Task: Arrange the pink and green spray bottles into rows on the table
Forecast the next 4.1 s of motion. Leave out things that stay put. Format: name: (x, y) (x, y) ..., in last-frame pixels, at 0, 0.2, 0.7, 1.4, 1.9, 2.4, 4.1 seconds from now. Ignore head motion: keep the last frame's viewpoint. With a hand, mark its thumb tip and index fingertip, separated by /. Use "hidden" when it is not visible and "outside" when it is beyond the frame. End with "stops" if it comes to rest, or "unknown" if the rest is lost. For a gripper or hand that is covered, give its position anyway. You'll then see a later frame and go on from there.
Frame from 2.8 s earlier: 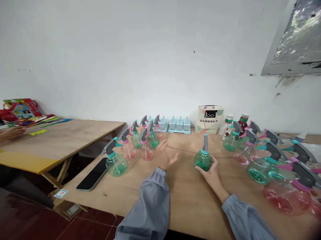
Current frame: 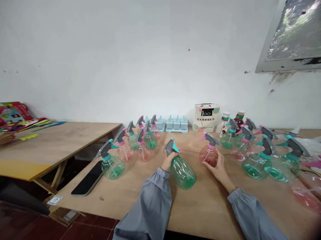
green spray bottle: (182, 169) (182, 170) (162, 168) (133, 164) stops
pink spray bottle: (209, 153) (209, 153) (210, 153) (209, 153) (196, 162) (184, 164) (183, 164)
green spray bottle: (258, 163) (258, 163) (258, 163) (258, 163) (258, 163) (261, 163) (225, 159)
left hand: (179, 153)/(180, 151) (181, 155)/(182, 150) (165, 154)/(161, 146) (132, 154)/(110, 154) (204, 161)/(187, 143) (188, 157)/(180, 141) (177, 147)/(176, 146)
right hand: (204, 162)/(215, 149) (204, 162)/(215, 150) (204, 162)/(215, 150) (204, 162)/(216, 150) (192, 177)/(197, 156) (254, 157)/(282, 157) (222, 157)/(230, 151)

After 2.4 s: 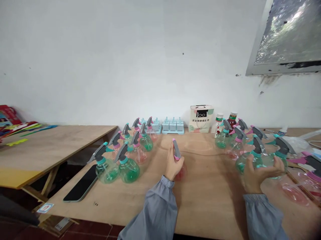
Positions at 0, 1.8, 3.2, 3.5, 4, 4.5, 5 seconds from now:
pink spray bottle: (179, 165) (175, 165) (164, 130) stops
green spray bottle: (251, 161) (218, 159) (209, 159) (205, 158) (179, 165) (178, 170) (179, 170)
left hand: (184, 157)/(175, 142) (172, 148)/(172, 147) (167, 132)/(160, 128) (178, 141)/(174, 136) (182, 152)/(176, 144) (180, 155)/(178, 150) (176, 155)/(176, 151)
right hand: (245, 156)/(270, 154) (216, 157)/(223, 151) (207, 161)/(213, 151) (201, 164)/(212, 152) (208, 161)/(219, 150) (225, 150)/(245, 150) (224, 152)/(240, 150)

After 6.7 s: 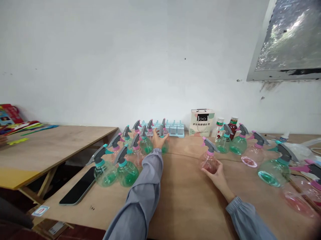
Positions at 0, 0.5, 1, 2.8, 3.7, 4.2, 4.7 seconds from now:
pink spray bottle: (209, 160) (203, 162) (181, 168) (181, 179) (183, 176) (155, 156) (158, 153)
green spray bottle: (223, 142) (223, 142) (223, 142) (214, 158) (213, 159) (210, 160) (207, 163)
left hand: (168, 134)/(158, 128) (191, 155)/(178, 137) (186, 160)/(179, 149) (180, 159)/(181, 160) (177, 156)/(178, 156) (160, 146)/(158, 148) (173, 153)/(163, 145)
right hand: (203, 168)/(214, 160) (196, 173)/(206, 160) (209, 157)/(219, 151) (207, 165)/(222, 160) (206, 166)/(221, 160) (203, 169)/(216, 161) (201, 169)/(211, 162)

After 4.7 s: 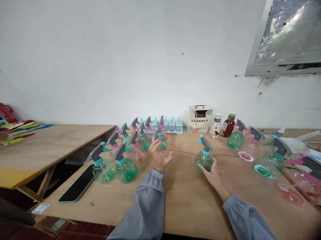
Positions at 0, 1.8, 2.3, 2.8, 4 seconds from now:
green spray bottle: (204, 159) (181, 174) (181, 178) hidden (151, 175)
pink spray bottle: (296, 186) (212, 166) (205, 158) (207, 159) (207, 162)
left hand: (171, 150)/(161, 141) (179, 157)/(181, 152) (177, 160)/(181, 156) unknown
right hand: (199, 164)/(209, 157) (209, 167)/(216, 158) (201, 160)/(208, 151) (202, 160)/(210, 152) (201, 162)/(210, 153)

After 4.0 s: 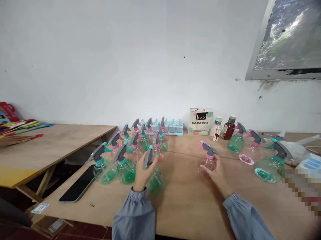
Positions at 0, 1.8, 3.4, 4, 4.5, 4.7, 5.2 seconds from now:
pink spray bottle: (208, 164) (188, 171) (186, 177) (184, 160) (185, 143) (182, 134) (182, 132)
green spray bottle: (271, 166) (274, 165) (228, 165) (226, 165) (224, 166) (221, 167) (211, 161)
left hand: (158, 155)/(155, 151) (185, 156)/(188, 148) (181, 154)/(184, 159) (185, 154)/(180, 145) (187, 146)/(179, 140) (185, 136)/(177, 132) (198, 145)/(192, 136)
right hand: (202, 164)/(211, 155) (256, 160)/(281, 159) (221, 166)/(233, 158) (221, 166)/(232, 158) (218, 167)/(228, 159) (216, 168)/(225, 159) (207, 168)/(217, 156)

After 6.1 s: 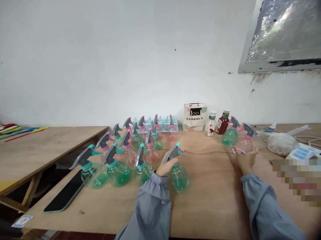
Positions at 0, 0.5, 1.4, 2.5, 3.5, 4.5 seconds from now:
green spray bottle: (179, 173) (179, 178) (180, 178) (173, 148) (172, 140) (172, 140)
pink spray bottle: (245, 143) (220, 151) (216, 151) (216, 152) (199, 163) (180, 180)
green spray bottle with pink collar: (231, 135) (231, 135) (231, 135) (231, 135) (231, 135) (223, 146)
left hand: (180, 159)/(183, 152) (175, 158)/(178, 154) (178, 154)/(181, 153) (175, 136)/(172, 132) (207, 157)/(193, 142) (184, 156)/(185, 152)
right hand: (234, 145)/(256, 146) (209, 157)/(225, 149) (208, 158)/(222, 150) (208, 158)/(221, 149) unknown

